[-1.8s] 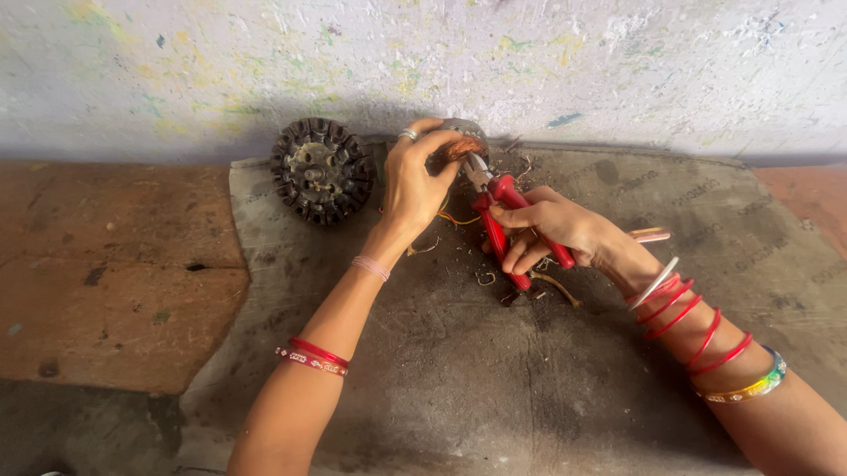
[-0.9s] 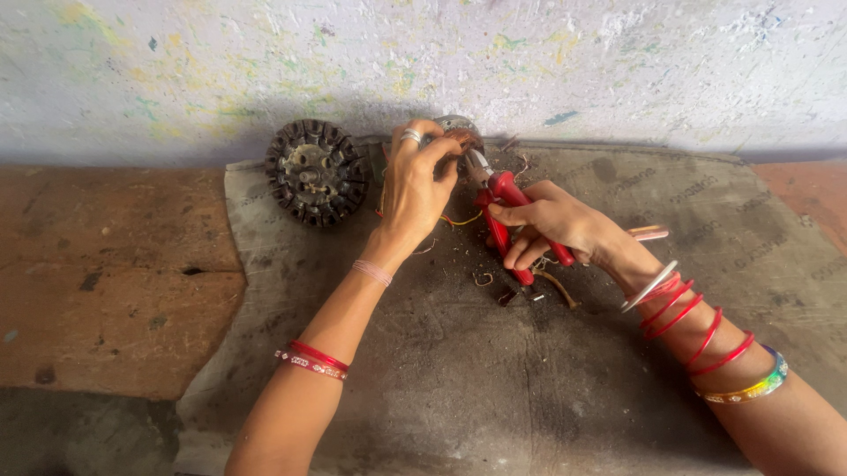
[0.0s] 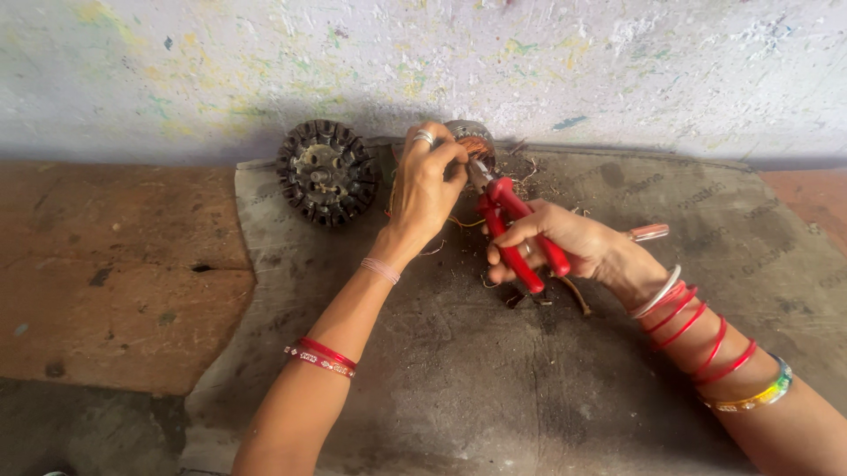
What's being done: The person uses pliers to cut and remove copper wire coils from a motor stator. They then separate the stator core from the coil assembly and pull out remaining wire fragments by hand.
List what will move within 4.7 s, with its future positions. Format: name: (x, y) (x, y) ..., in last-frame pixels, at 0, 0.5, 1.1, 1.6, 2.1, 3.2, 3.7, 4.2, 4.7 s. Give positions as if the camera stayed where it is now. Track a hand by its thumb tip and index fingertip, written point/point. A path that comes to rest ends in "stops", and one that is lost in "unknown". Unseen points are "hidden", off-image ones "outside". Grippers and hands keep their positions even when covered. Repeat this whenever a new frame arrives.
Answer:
red-handled pliers: (503, 209) (498, 216) (503, 210) (508, 210) (507, 212) (504, 214) (504, 212) (535, 183) (515, 206)
right hand: (502, 235)/(491, 233) (477, 243)/(482, 235) (497, 213)/(487, 225) (499, 221)/(501, 239) (498, 224)/(498, 240) (494, 220)/(490, 233) (492, 223)/(485, 230) (515, 193)/(514, 201) (503, 212)/(493, 229)

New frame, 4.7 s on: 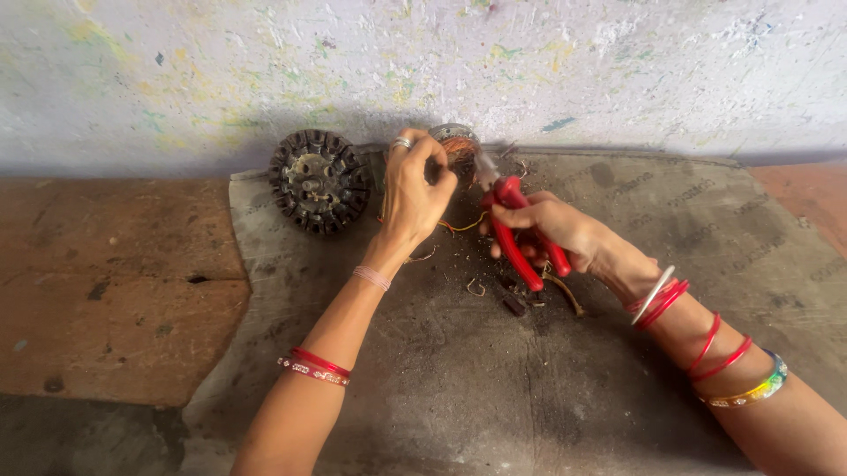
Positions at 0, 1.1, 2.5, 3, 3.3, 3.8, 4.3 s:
left hand: (444, 169)/(439, 168) (453, 168)/(453, 148) (454, 167)/(457, 159) (464, 163)/(461, 156) (462, 163)/(458, 160) (461, 169)/(458, 165) (461, 167)/(466, 153)
right hand: (497, 211)/(487, 228) (504, 194)/(493, 212) (490, 212)/(495, 229) (492, 208)/(482, 219) (493, 206)/(482, 219) (478, 236)/(483, 228) (476, 232)/(479, 233)

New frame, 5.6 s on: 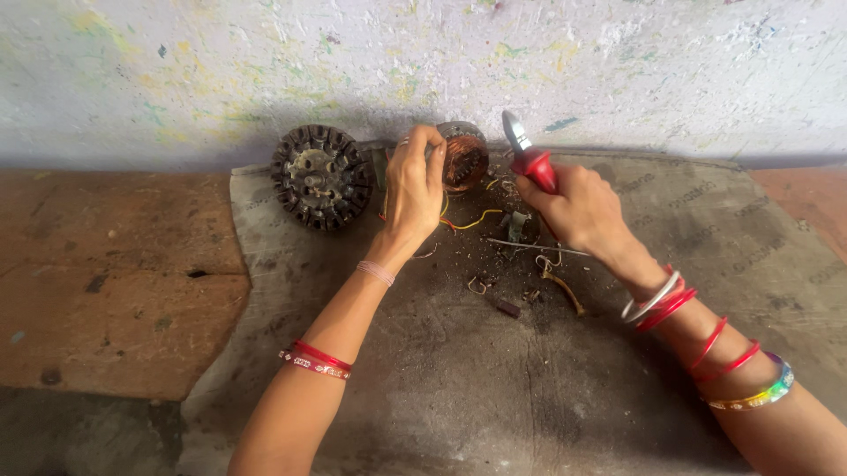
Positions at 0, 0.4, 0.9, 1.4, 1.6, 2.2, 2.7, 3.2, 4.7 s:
red-handled pliers: (537, 169) (535, 199) (527, 195) (523, 210) stops
small motor stator with copper coils: (458, 156) (464, 157) (474, 152) (461, 159) (478, 159) (487, 167) (471, 158) (472, 160) (489, 159)
left hand: (437, 147)/(437, 147) (450, 166)/(456, 164) (467, 170)/(468, 152) (458, 165)/(457, 160) (478, 175)/(478, 172) (480, 178)/(482, 171) (466, 170)/(459, 167) (473, 178)/(466, 155) (473, 169)/(473, 133)
right hand: (522, 184)/(544, 210) (544, 215)/(562, 215) (534, 205)/(544, 194) (501, 228)/(541, 202) (497, 202)/(519, 155) (498, 178)/(498, 161) (514, 162)/(512, 152) (492, 184)/(515, 145) (526, 153)/(525, 155)

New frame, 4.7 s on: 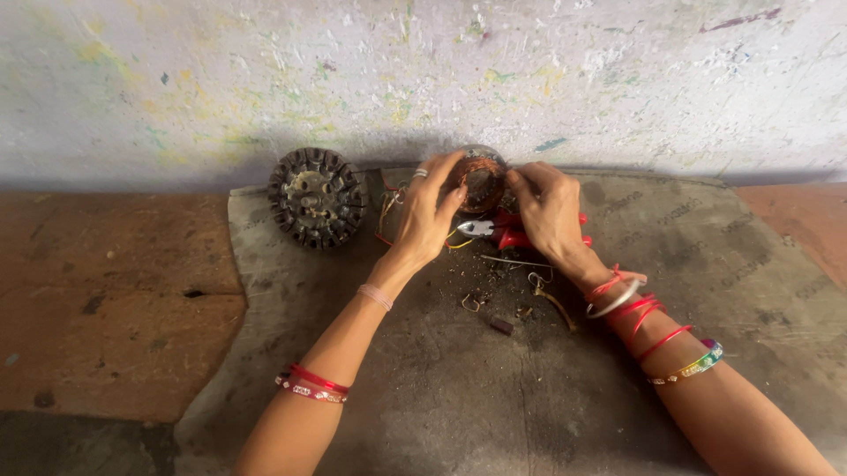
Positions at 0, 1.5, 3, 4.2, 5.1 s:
left hand: (461, 190)/(460, 155) (475, 208)/(465, 157) (474, 210)/(471, 155) (477, 207)/(466, 152) (473, 194)/(444, 162)
right hand: (512, 174)/(512, 176) (480, 193)/(487, 185) (482, 211)/(499, 149) (486, 199)/(482, 191) (477, 216)/(478, 192)

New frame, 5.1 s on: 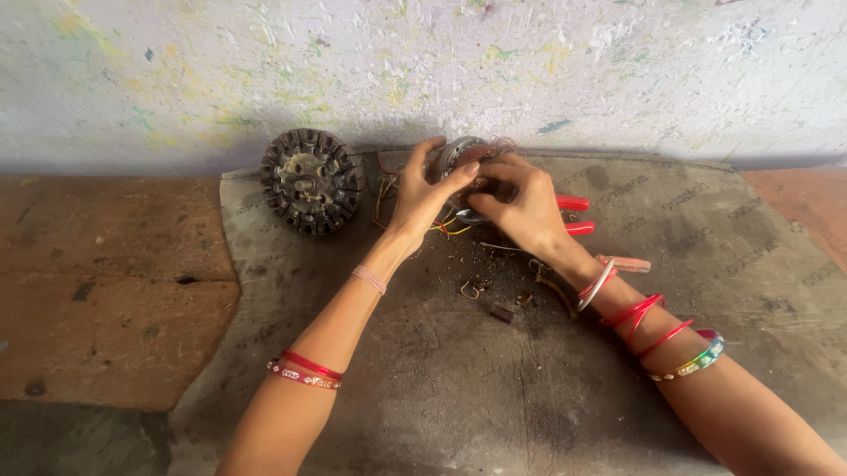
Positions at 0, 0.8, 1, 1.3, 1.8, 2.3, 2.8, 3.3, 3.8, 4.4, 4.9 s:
small motor stator with copper coils: (467, 168) (460, 177) (458, 177) (455, 181) (445, 173) (446, 174) (443, 173) (438, 171) (433, 185) (431, 176) (424, 158)
screwdriver with orange handle: (609, 263) (609, 263) (578, 257) (567, 245) (512, 191) (516, 198) (509, 202) (505, 203) (497, 213) (489, 206) (458, 192)
left hand: (473, 175)/(443, 143) (464, 161)/(452, 141) (462, 160)/(452, 141) (452, 163)/(448, 143) (433, 147)/(434, 145) (433, 148)/(433, 145) (431, 152)/(414, 151) (440, 161)/(409, 153) (409, 137)/(412, 156) (408, 140)/(410, 149) (389, 152)/(412, 135)
right hand: (477, 199)/(478, 174) (492, 199)/(496, 202) (548, 266)/(548, 256) (567, 242)/(565, 237) (517, 195)/(518, 198) (520, 196)/(517, 193) (516, 200)/(518, 211) (521, 206)/(524, 216) (502, 212)/(515, 224) (494, 205)/(505, 215) (460, 196)/(471, 219)

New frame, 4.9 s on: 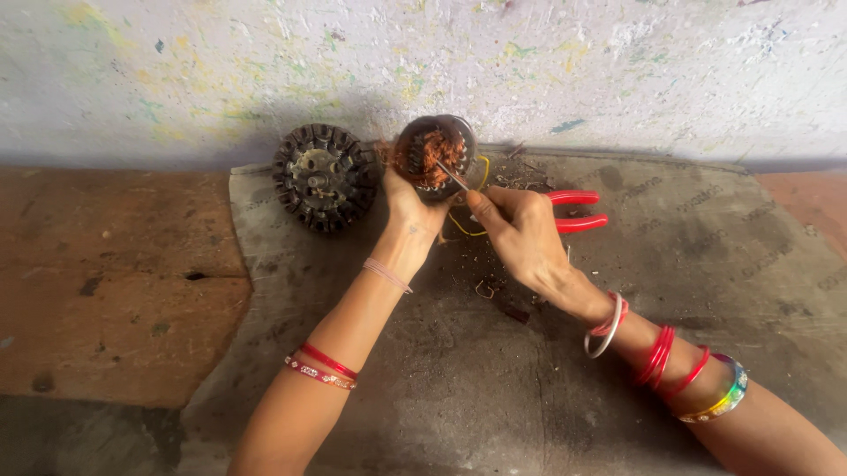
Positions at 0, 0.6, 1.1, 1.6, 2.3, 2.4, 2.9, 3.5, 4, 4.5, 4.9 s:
red-handled pliers: (556, 212) (556, 212) (556, 212) (556, 212) (556, 212) (556, 212) (531, 216) (601, 177) (559, 170) (611, 212) (611, 212)
small motor stator with copper coils: (434, 157) (458, 177) (455, 178) (459, 182) (452, 185) (452, 185) (455, 185) (489, 188) stops
screwdriver with orange handle: (472, 192) (486, 191) (485, 197) (494, 199) (627, 218) stops
left hand: (399, 151)/(422, 134) (422, 135)/(449, 147) (408, 146)/(418, 148) (418, 142)/(418, 177) (408, 176)/(421, 133) (412, 168)/(425, 132) (464, 163)/(450, 176) (485, 177)/(480, 185) (479, 165)/(476, 180) (447, 143)/(443, 140) (411, 142)/(423, 114)
right hand: (472, 196)/(481, 219) (485, 191)/(498, 207) (484, 197)/(496, 228) (493, 209)/(508, 232) (568, 179)/(576, 170) (533, 209)/(534, 171) (558, 231)/(530, 196) (595, 197)/(605, 197) (559, 183)/(582, 194) (566, 188)/(601, 144) (465, 223)/(501, 126)

